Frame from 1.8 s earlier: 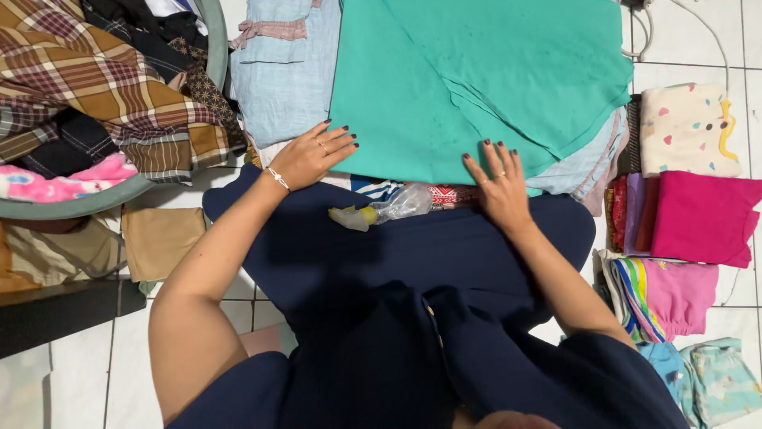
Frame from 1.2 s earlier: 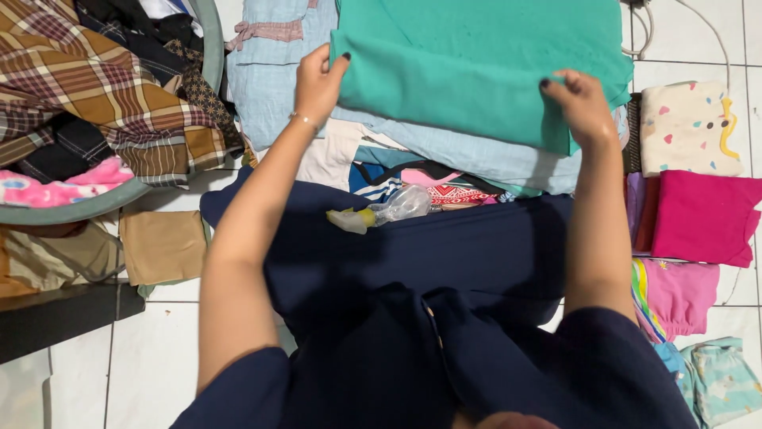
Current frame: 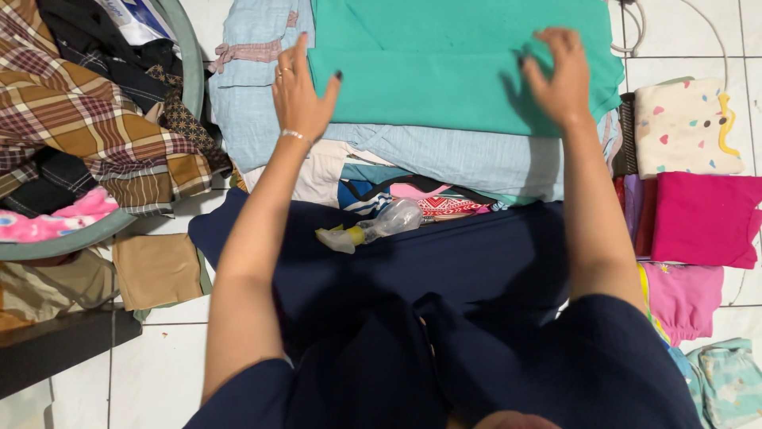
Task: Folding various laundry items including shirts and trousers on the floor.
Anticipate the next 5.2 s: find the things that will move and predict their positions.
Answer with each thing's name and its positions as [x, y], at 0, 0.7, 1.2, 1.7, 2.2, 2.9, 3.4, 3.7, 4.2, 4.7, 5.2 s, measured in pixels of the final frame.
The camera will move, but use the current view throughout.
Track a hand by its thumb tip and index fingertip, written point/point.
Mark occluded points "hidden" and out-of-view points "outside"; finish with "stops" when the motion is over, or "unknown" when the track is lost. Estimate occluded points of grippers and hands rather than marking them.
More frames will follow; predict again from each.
teal green cloth: [458, 69] [459, 71] [460, 66] [455, 64] [456, 69] [452, 97] [450, 88] [453, 75] [456, 66] [449, 72] [419, 71]
left hand: [335, 76]/[301, 35] [316, 109]/[330, 76] [332, 117]/[327, 67] [333, 113]/[328, 67] [312, 121]/[337, 74] [293, 131]/[319, 121] [299, 68]/[296, 67] [306, 62]/[284, 58] [302, 42]/[287, 43] [340, 50]/[319, 11] [521, 38]/[511, 30]
right hand: [525, 62]/[536, 33] [545, 135]/[535, 122] [523, 75]/[536, 58] [529, 74]/[540, 65] [518, 144]/[507, 118] [576, 166]/[559, 142] [553, 61]/[553, 61] [576, 41]/[588, 41] [632, 53]/[623, 69] [630, 46]/[634, 44] [554, 49]/[561, 30]

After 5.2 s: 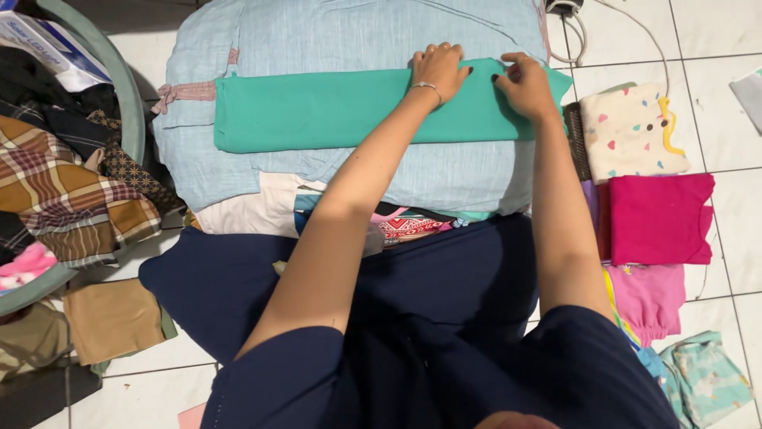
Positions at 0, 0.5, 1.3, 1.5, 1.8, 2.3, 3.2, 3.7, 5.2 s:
teal green cloth: [375, 106] [372, 106] [365, 106] [369, 103] [378, 99] [325, 100] [336, 83] [314, 78] [275, 88]
left hand: [466, 70]/[456, 62] [464, 70]/[470, 58] [495, 101]/[521, 65] [505, 114]/[505, 82] [517, 126]/[516, 76] [395, 57]/[397, 41] [317, 81]/[280, 35] [319, 108]/[311, 77] [243, 92]/[247, 85]
right hand: [498, 76]/[502, 59] [544, 65]/[545, 51] [531, 99]/[544, 104] [530, 103]/[551, 113] [560, 80]/[569, 79] [358, 51]/[354, 20] [401, 73]/[420, 47] [351, 62]/[347, 26] [296, 78]/[300, 53]

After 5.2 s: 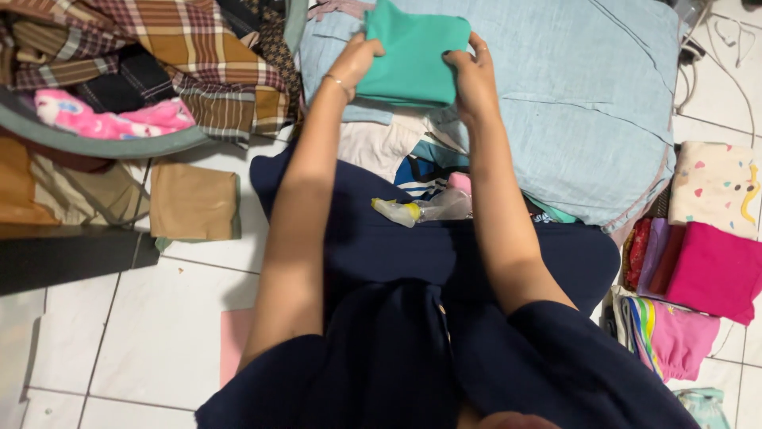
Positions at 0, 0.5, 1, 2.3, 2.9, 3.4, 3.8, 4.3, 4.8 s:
teal green cloth: [413, 57] [160, 160] [160, 198] [169, 198] stops
clear spray bottle with yellow nozzle: [426, 210] [426, 210] [426, 210] [383, 200] [415, 184] [621, 239] [649, 174] [558, 110] [551, 104]
light blue garment with pink trim: [524, 89] [524, 89] [524, 89] [524, 89] [524, 89] [524, 89] [524, 89] [459, 90] [456, 79]
left hand: [383, 49]/[383, 43] [99, 131]/[108, 136] [114, 196]/[92, 196] [355, 119]/[350, 85] [376, 105]/[402, 86] [383, 113]/[408, 95] [380, 120]/[400, 101] [335, 61]/[317, 45] outside
right hand: [450, 56]/[459, 32] [197, 163]/[193, 137] [184, 192]/[187, 187] [371, 247]/[349, 206] [401, 183]/[406, 153] [616, 198]/[621, 185] [656, 124]/[653, 122] [531, 64]/[533, 52] [535, 64]/[540, 51]

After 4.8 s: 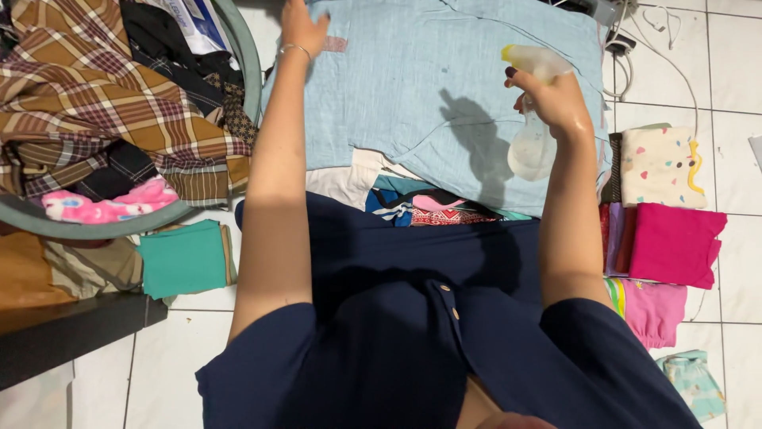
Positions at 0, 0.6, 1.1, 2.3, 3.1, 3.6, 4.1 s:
clear spray bottle with yellow nozzle: [533, 113] [527, 108] [492, 99] [581, 189] [579, 133] [360, 225] [363, 227]
light blue garment with pink trim: [435, 95] [438, 103] [430, 104] [418, 109] [424, 101] [430, 106] [430, 107]
left hand: [325, 4]/outside [302, 83]/[294, 80] [233, 172]/[224, 165] [201, 103]/[212, 103] [217, 84]/[226, 86] [199, 78]/[212, 78] [164, 93]/[174, 89]
right hand: [510, 75]/[512, 61] [508, 69]/[509, 51] [453, 67]/[453, 59] [562, 167]/[557, 158] [583, 97]/[578, 96] [399, 212]/[387, 185] [461, 190]/[462, 167]

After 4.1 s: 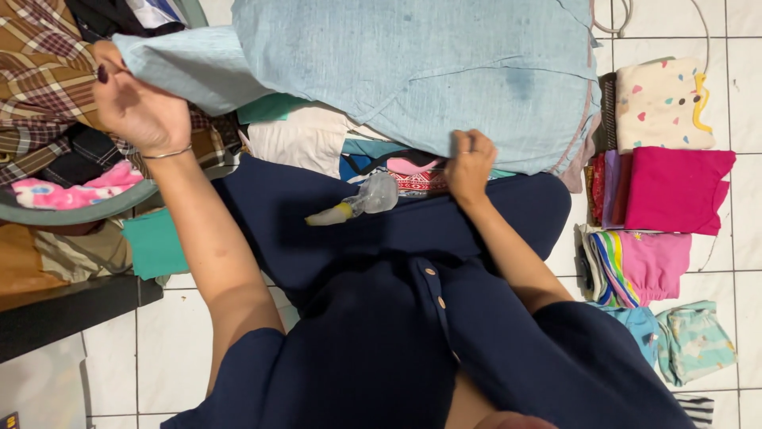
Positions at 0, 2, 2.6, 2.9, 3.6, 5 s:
light blue garment with pink trim: [417, 66] [433, 14] [437, 6] [441, 3] outside outside
left hand: [106, 78]/[120, 71] outside [234, 35]/[223, 30] [226, 24]/outside [228, 8]/outside [221, 9]/outside

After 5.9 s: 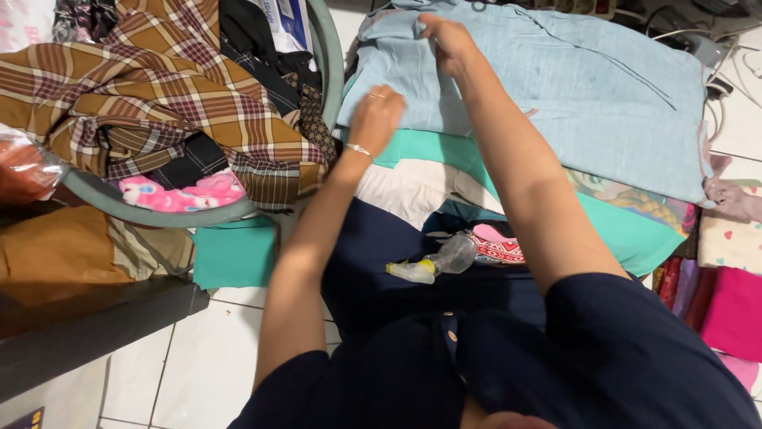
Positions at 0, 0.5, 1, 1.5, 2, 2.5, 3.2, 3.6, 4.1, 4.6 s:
light blue garment with pink trim: [524, 95] [537, 95] [537, 93] [527, 88] [516, 95] [528, 98] [516, 121] [543, 120] [534, 125] [537, 123]
left hand: [402, 104]/[400, 99] [417, 127]/[425, 96] [412, 124]/[420, 93] [433, 123]/[428, 106] [426, 130]/[405, 94] [393, 114]/[385, 109] [501, 42]/[507, 22] [529, 50]/[541, 45] [528, 58]/[544, 56] [504, 76]/[525, 66]

